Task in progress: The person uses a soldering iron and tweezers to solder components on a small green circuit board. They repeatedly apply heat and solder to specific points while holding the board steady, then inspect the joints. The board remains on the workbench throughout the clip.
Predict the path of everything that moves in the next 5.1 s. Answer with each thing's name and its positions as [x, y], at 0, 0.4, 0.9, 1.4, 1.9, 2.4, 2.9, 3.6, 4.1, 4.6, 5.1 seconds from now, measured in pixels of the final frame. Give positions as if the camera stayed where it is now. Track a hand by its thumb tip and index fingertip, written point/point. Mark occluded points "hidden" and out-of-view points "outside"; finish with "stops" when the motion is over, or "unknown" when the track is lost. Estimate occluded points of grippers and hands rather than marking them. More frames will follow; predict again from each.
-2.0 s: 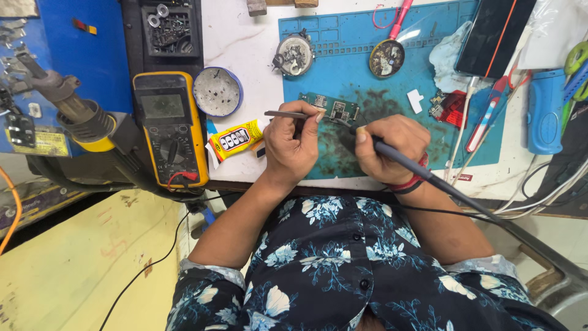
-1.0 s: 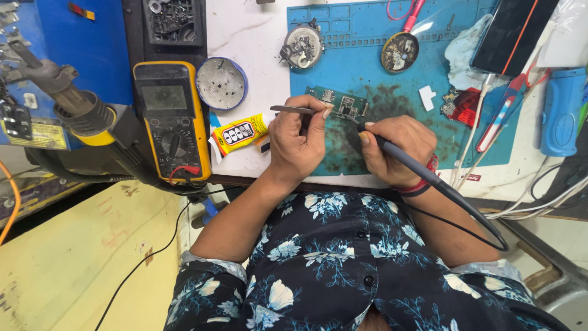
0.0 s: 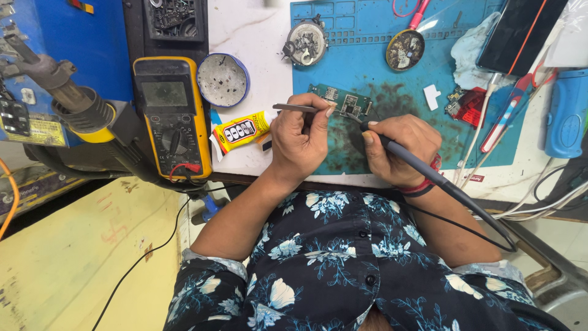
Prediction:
grey soldering iron: [417, 165] [417, 164] [420, 161] [422, 159] [420, 159] [421, 158] [432, 149] stops
right hand: [364, 128]/[376, 126] [363, 128]/[376, 124] [369, 126]/[376, 122] [372, 126]/[381, 122] [370, 125]/[378, 124] [371, 124]/[379, 123] [382, 118]/[388, 120] stops

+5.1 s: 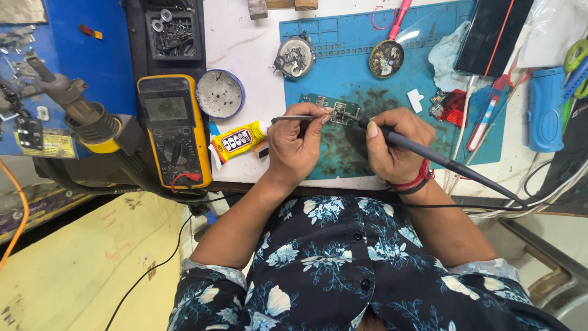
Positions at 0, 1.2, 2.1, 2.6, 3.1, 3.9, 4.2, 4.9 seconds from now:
grey soldering iron: [423, 151] [421, 151] [426, 148] [426, 146] [422, 158] [416, 163] stops
right hand: [372, 122]/[377, 125] [370, 120]/[376, 122] [374, 119]/[381, 121] [376, 116]/[382, 117] [371, 131]/[379, 133] [365, 131]/[374, 133] stops

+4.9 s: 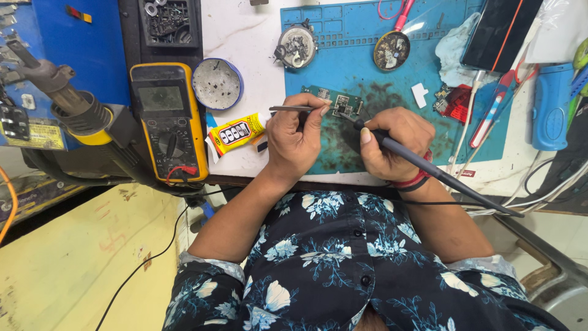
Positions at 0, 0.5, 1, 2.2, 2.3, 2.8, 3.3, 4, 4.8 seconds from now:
grey soldering iron: [416, 160] [417, 164] [413, 160] [412, 158] [412, 157] [394, 166] [358, 143] [378, 141] [406, 161]
metal tweezers: [298, 109] [294, 104] [295, 106] [292, 105] [293, 105] [281, 101] [291, 98] [288, 99] [295, 116]
small green circuit board: [334, 100] [334, 100] [334, 100] [334, 100] [334, 100] [334, 100] [335, 104] [335, 116] [335, 116]
left hand: [323, 107]/[319, 103] [320, 102]/[317, 98] [322, 105]/[317, 102] [319, 104]/[314, 101] [319, 104]/[314, 100] [311, 100]/[305, 90] [316, 98]/[309, 94] [316, 98]/[310, 96] [321, 111]/[318, 104]
right hand: [365, 127]/[372, 128] [370, 128]/[376, 127] [363, 125]/[371, 128] [363, 123]/[369, 125] [362, 123]/[369, 125] [369, 130]/[372, 118] [345, 120]/[346, 101] [348, 107]/[360, 74] [359, 123]/[367, 122]

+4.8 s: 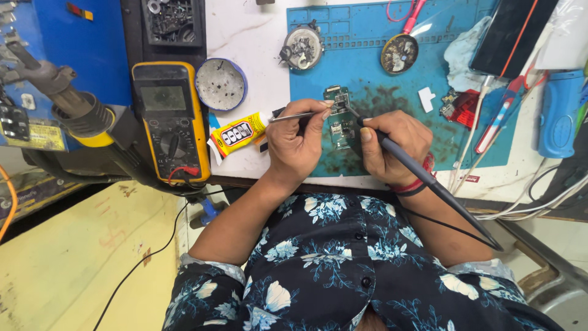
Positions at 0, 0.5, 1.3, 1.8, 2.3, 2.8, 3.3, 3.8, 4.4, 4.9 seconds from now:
grey soldering iron: [410, 164] [411, 165] [412, 168] [401, 171] [389, 175] [390, 174] stops
right hand: [363, 124]/[370, 123] [365, 125]/[372, 122] [368, 129]/[375, 126] [362, 133]/[373, 128] [358, 137]/[368, 130] stops

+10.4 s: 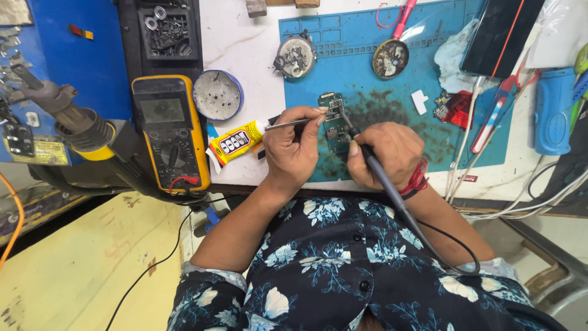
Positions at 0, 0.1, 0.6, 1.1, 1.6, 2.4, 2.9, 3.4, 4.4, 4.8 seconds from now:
grey soldering iron: [383, 178] [381, 178] [380, 179] [384, 179] [409, 163] [407, 171] [407, 174] [394, 174] stops
right hand: [354, 141]/[362, 138] [353, 140]/[360, 137] [352, 142]/[360, 139] [353, 139]/[362, 137] [364, 127]/[378, 118] [360, 129]/[369, 129] [361, 131]/[369, 130] [359, 137]/[368, 132] stops

